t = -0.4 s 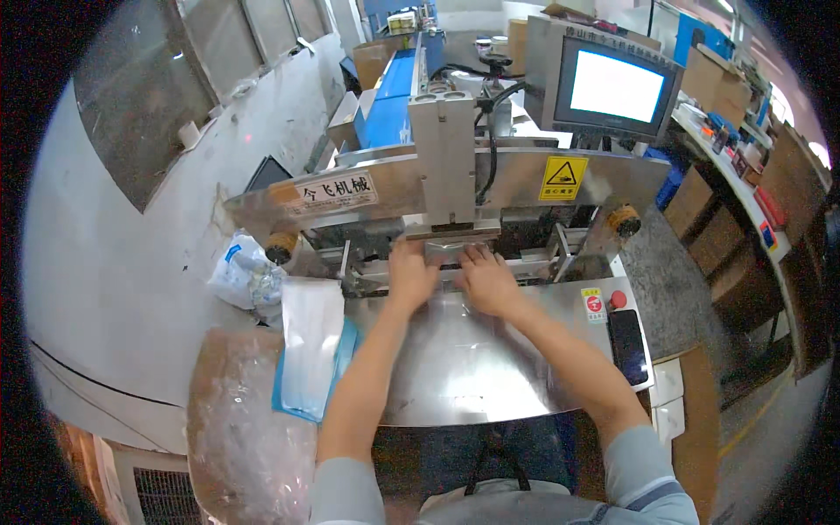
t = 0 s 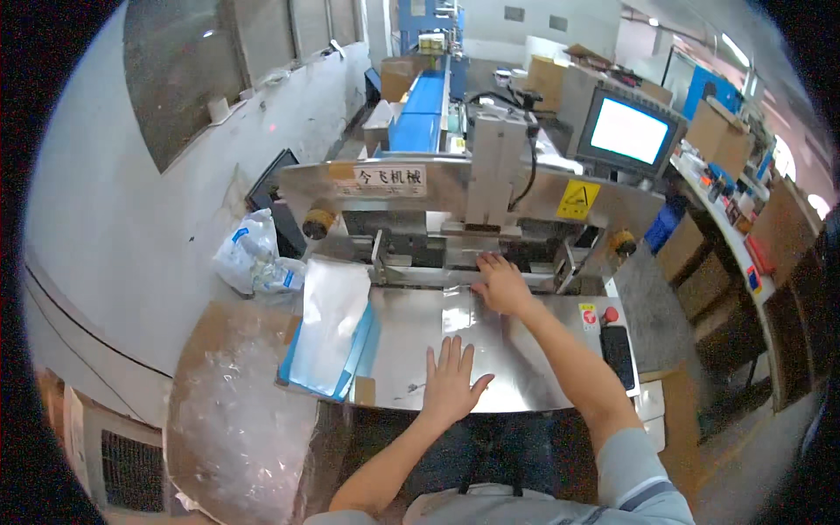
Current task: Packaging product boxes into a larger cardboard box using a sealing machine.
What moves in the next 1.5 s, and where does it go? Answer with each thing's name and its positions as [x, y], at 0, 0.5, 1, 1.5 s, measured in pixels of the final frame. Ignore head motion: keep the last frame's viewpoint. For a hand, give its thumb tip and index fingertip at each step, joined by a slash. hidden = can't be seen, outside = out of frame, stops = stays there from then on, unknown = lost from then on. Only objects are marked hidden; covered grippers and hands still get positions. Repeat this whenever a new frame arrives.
clear plastic bag: [461, 291] [475, 297] [481, 330] hidden
left hand: [495, 377]/[472, 347] [495, 376]/[476, 347] [478, 380]/[466, 357] [466, 416]/[438, 392]
right hand: [479, 287]/[484, 260] [486, 278]/[490, 254] [550, 386]/[553, 370] [541, 397]/[539, 386]

